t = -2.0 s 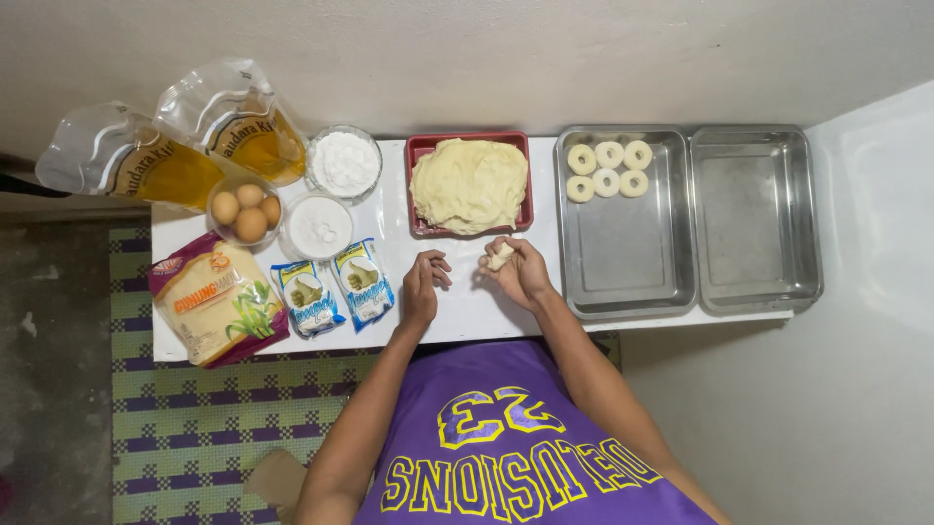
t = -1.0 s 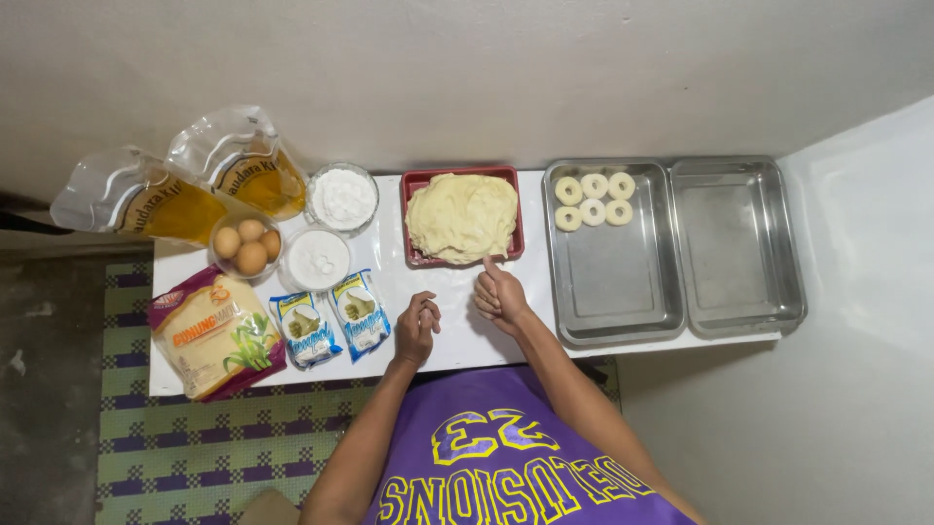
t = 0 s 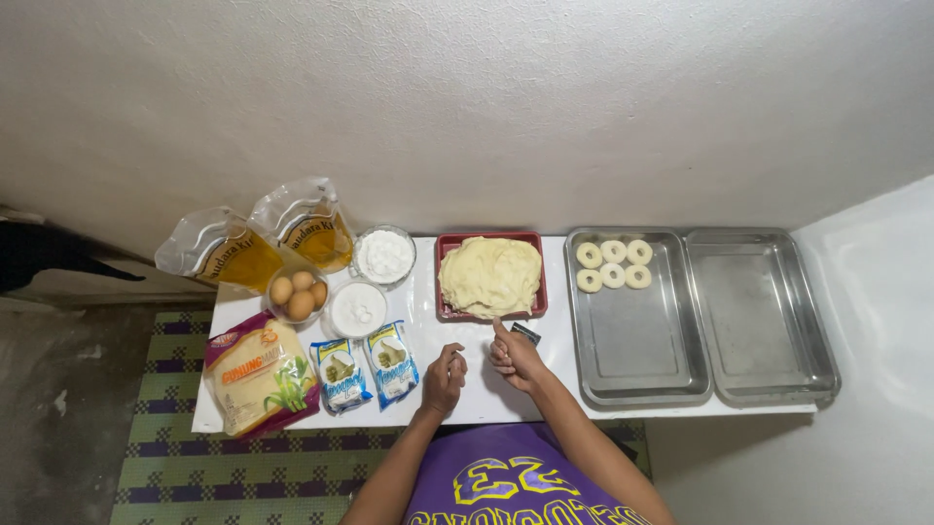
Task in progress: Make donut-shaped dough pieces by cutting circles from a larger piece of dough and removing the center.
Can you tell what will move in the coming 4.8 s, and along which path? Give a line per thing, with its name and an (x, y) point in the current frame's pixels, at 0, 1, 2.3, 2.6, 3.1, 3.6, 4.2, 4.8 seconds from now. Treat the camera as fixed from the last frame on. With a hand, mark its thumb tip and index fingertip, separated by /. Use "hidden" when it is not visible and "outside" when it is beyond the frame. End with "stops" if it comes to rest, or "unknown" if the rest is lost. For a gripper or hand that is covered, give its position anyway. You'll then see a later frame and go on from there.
small dough piece: (505, 348) (508, 347) (514, 340) (509, 350) (497, 344) (458, 331) (488, 354) (480, 343)
left hand: (458, 358)/(463, 349) (456, 354)/(462, 347) (444, 339)/(461, 345) (453, 333)/(468, 335) (504, 348)/(499, 317) (471, 319)/(479, 321) (489, 329)/(484, 307) (448, 320)/(454, 313)
right hand: (493, 320)/(500, 350) (510, 311)/(497, 337) (506, 313)/(497, 321) (503, 317)/(492, 327) (510, 303)/(479, 322) (525, 306)/(484, 318) (500, 315)/(477, 326) (487, 330)/(468, 330)

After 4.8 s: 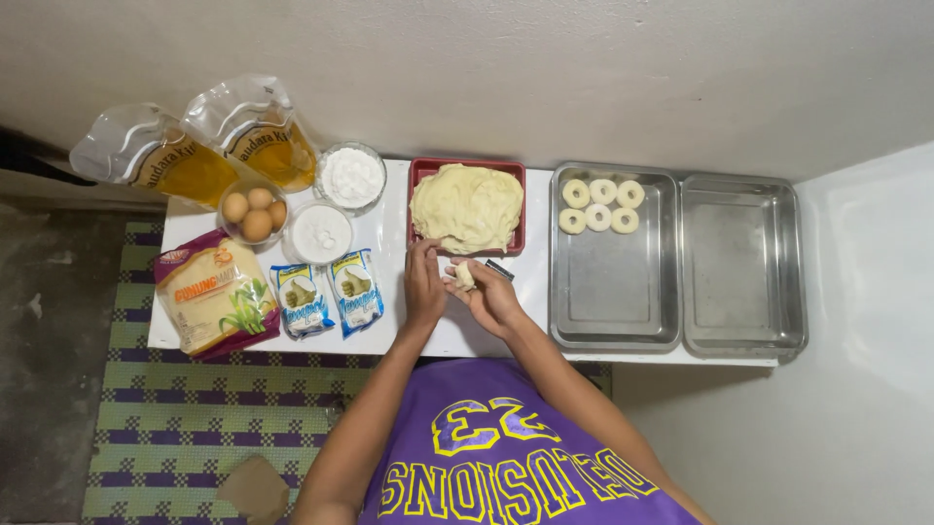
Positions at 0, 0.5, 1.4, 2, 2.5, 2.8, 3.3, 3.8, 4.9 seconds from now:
left hand: (430, 250)/(438, 243) (446, 271)/(462, 275) (465, 275)/(475, 282) (471, 254)/(469, 261) (448, 246)/(453, 266) (481, 269)/(482, 250) (490, 281)/(496, 243) (492, 259)/(497, 244) (442, 235)/(441, 259)
right hand: (471, 263)/(451, 261) (471, 255)/(466, 273) (490, 244)/(496, 277) (488, 247)/(445, 255) (507, 253)/(516, 246) (496, 253)/(507, 241) (500, 255)/(506, 248) (501, 282)/(503, 277) (462, 301)/(437, 280)

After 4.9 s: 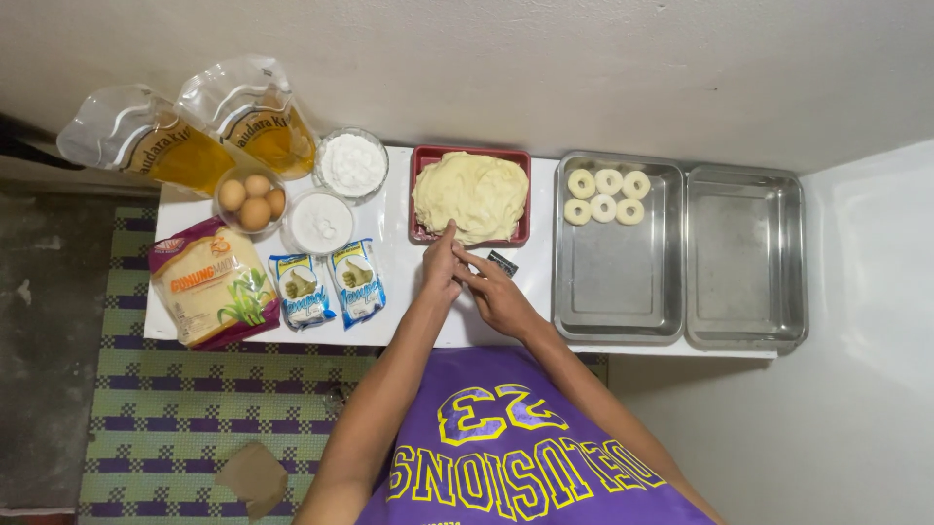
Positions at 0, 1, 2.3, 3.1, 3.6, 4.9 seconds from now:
small dough piece: hidden (458, 262) (470, 260) (487, 270) hidden hidden
left hand: (452, 221)/(450, 246) (448, 230)/(465, 255) (458, 236)/(480, 247) (484, 277)/(473, 223) (453, 264)/(458, 243) (445, 258)/(459, 259)
right hand: (475, 289)/(450, 268) (488, 246)/(475, 249) (502, 242)/(482, 251) (489, 238)/(469, 241) (521, 224)/(514, 262) (503, 235)/(494, 256)

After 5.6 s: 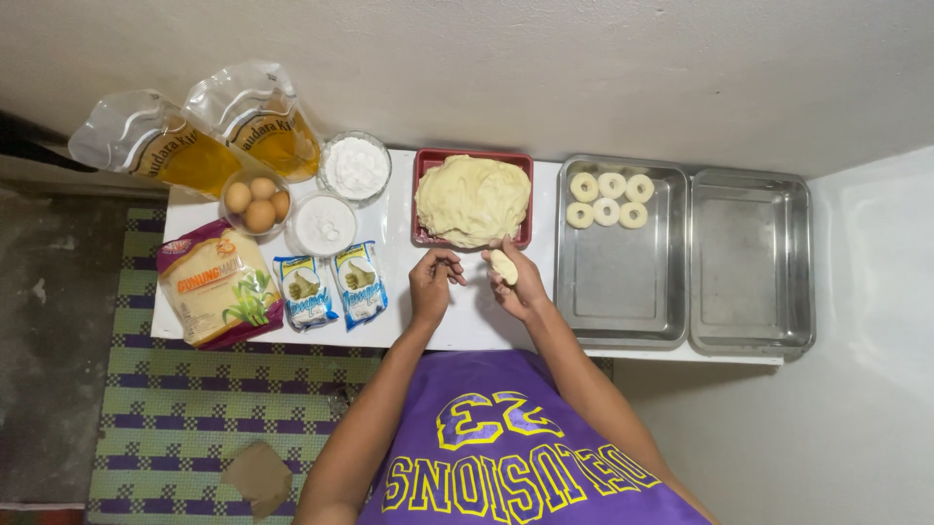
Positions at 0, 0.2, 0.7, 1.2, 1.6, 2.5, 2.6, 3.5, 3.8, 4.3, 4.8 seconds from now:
right hand: (509, 240)/(492, 246) (519, 235)/(501, 254) (517, 231)/(519, 269) (504, 242)/(485, 250) (511, 241)/(507, 260) (514, 237)/(516, 273) (509, 246)/(515, 273) (499, 248)/(492, 258) (515, 236)/(500, 256) (522, 236)/(528, 275) (523, 236)/(505, 266)

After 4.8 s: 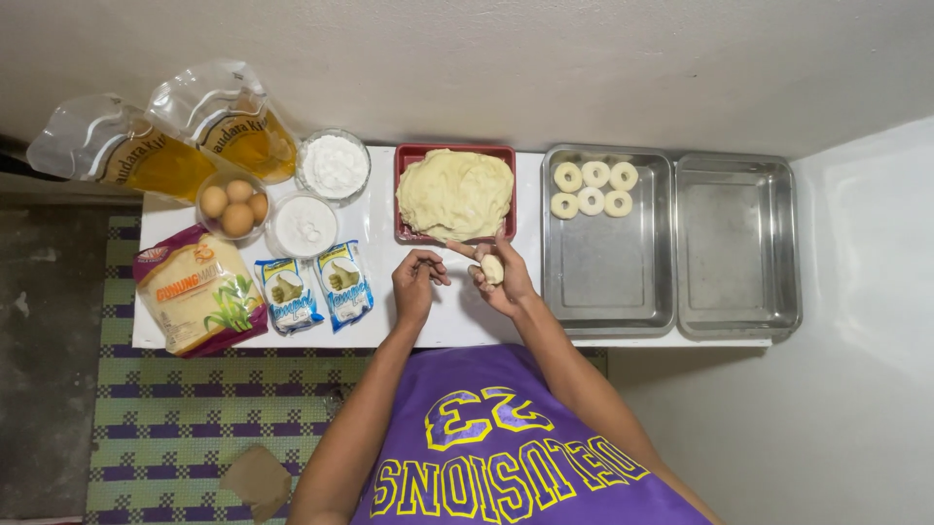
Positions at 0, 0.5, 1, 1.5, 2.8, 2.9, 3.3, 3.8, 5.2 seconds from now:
small dough piece: (492, 268) (492, 266) (492, 264) (495, 275) (424, 260) (435, 255) (420, 259) (427, 265) hidden
left hand: (426, 261)/(439, 261) (427, 264)/(440, 262) (429, 262)/(441, 262) (429, 262)/(442, 262) (414, 223)/(420, 247) (433, 230)/(438, 231) (407, 226)/(420, 261) (427, 249)/(438, 223) (428, 253)/(438, 228)
right hand: (502, 228)/(485, 259) (492, 233)/(506, 270) (501, 227)/(486, 248) (495, 227)/(497, 262) (477, 239)/(449, 242) (479, 241)/(454, 241) (485, 242)/(463, 241) (482, 248)/(473, 246) (435, 269)/(427, 221)

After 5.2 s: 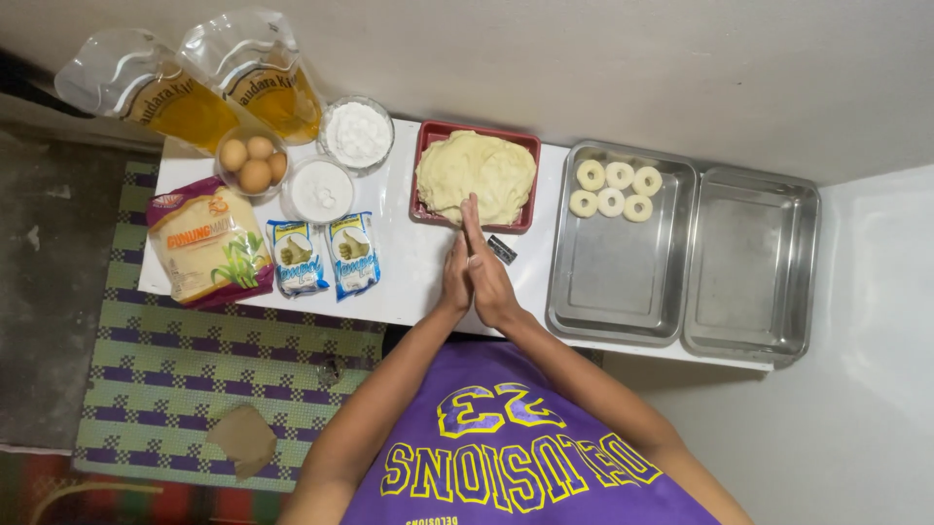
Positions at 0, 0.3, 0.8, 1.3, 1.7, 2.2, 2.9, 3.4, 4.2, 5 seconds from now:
left hand: (459, 238)/(470, 214) (454, 224)/(459, 187) (457, 230)/(478, 196) (468, 234)/(475, 214) (423, 208)/(455, 183) (446, 217)/(474, 197) (425, 206)/(462, 178) (430, 216)/(471, 189) (408, 200)/(451, 172) (455, 238)/(477, 196)
right hand: (473, 255)/(467, 206) (488, 231)/(490, 192) (494, 212)/(494, 170) (470, 237)/(471, 190) (465, 246)/(472, 205) (477, 220)/(488, 177) (484, 225)/(489, 181) (479, 216)/(482, 169) (463, 245)/(467, 202) (458, 246)/(471, 198)

